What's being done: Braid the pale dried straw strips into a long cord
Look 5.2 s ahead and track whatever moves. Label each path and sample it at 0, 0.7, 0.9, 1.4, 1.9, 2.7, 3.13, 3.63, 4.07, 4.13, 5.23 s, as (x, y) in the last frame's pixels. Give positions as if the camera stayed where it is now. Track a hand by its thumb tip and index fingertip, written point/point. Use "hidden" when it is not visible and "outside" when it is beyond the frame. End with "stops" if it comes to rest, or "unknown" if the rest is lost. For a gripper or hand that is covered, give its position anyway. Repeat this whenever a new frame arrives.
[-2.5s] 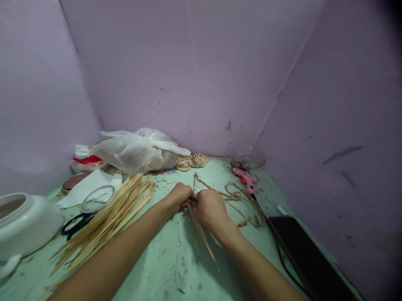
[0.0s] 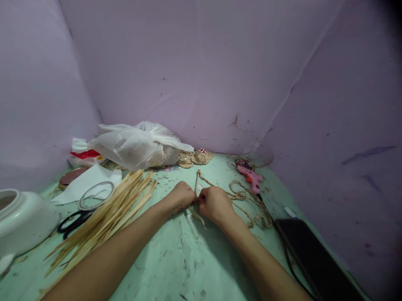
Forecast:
left hand: (195, 200)/(193, 199) (194, 198)/(194, 199) (194, 199)/(191, 198) (192, 204)/(191, 205) (192, 191)/(193, 196) (195, 202)/(194, 201) (196, 202)/(194, 202) (191, 204)/(191, 208) unknown
right hand: (203, 200)/(202, 202) (207, 184)/(204, 189) (197, 195)/(196, 198) (198, 199)/(198, 201) (197, 197)/(197, 198) (200, 207)/(200, 207) (203, 194)/(203, 200) (198, 203)/(198, 205) (200, 204)/(198, 203) unknown

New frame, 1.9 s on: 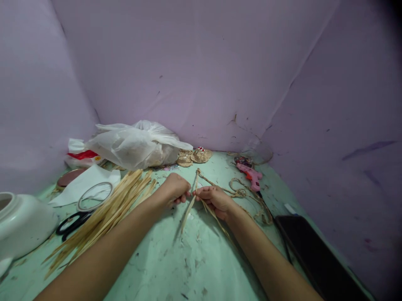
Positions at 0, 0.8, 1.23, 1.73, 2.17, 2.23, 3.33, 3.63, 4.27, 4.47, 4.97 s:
left hand: (192, 190)/(193, 195) (194, 200)/(194, 199) (196, 200)/(194, 201) (190, 202)/(191, 206) unknown
right hand: (196, 195)/(197, 197) (200, 206)/(200, 206) (203, 192)/(203, 199) (198, 201)/(198, 204) (200, 203)/(198, 202) unknown

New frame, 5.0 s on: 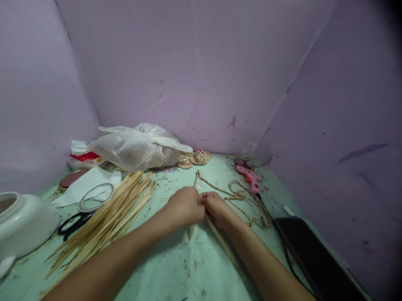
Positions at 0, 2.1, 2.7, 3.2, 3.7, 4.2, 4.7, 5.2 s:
braided straw cord: (196, 183) hidden (193, 192) (195, 190) stops
pale straw strip: hidden (121, 226) (253, 219) (222, 215) (212, 236) (211, 239) (211, 228) (198, 237)
right hand: (199, 206)/(197, 205) (139, 200)/(143, 199) (221, 162)/(230, 173) (202, 199)/(202, 200) (200, 202)/(196, 204) (199, 207)/(196, 209) (202, 207)/(200, 209) (198, 211)/(192, 211)

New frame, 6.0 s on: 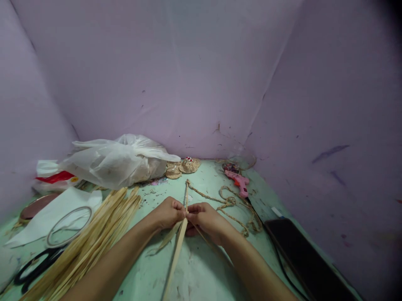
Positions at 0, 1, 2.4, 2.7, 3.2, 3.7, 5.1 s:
pale straw strip: (175, 258) (174, 268) (170, 261) (169, 265) (163, 269) (159, 269) (153, 272)
left hand: (188, 215)/(183, 221) (179, 218)/(179, 223) (186, 212)/(189, 217) (191, 215)/(192, 219) (190, 216)/(188, 222) (185, 223)/(182, 225) (189, 216)/(187, 218)
right hand: (185, 217)/(183, 217) (188, 219)/(190, 222) (190, 216)/(192, 220) (191, 217)/(193, 219) (189, 219)/(189, 219) (188, 222)/(188, 223) (199, 206)/(201, 216)

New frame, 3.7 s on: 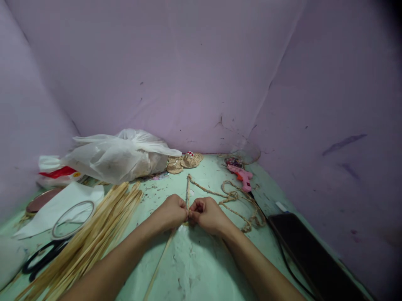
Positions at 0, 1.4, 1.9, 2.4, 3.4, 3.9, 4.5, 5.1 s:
pale straw strip: (160, 262) (154, 265) (155, 263) (151, 266) (156, 263) (158, 262) hidden hidden
left hand: (186, 217)/(183, 219) (189, 210)/(188, 213) (188, 212)/(185, 215) (184, 216)/(183, 221) (187, 229)/(188, 232) (187, 209)/(190, 210) (189, 219)/(187, 222) (188, 221)/(187, 219)
right hand: (190, 216)/(189, 217) (200, 200)/(202, 210) (187, 210)/(191, 218) (188, 212)/(189, 216) (196, 213)/(195, 211) (193, 213)/(194, 213) (197, 217)/(193, 217) (192, 230)/(188, 229)

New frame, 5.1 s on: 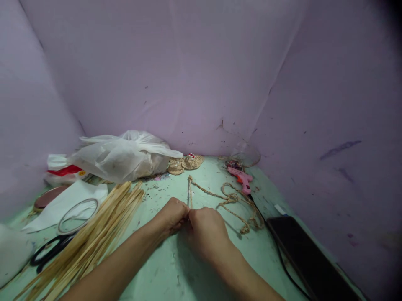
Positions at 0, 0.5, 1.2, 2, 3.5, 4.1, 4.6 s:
pale straw strip: hidden (164, 239) (176, 243) hidden hidden (216, 254) (214, 256)
left hand: (187, 220)/(187, 218) (192, 215)/(186, 217) (185, 218)/(184, 226) unknown
right hand: (191, 229)/(188, 228) (196, 206)/(194, 211) (190, 215)/(190, 218) (189, 219)/(189, 218) (199, 204)/(196, 208) (187, 218)/(191, 220) (186, 217)/(190, 222)

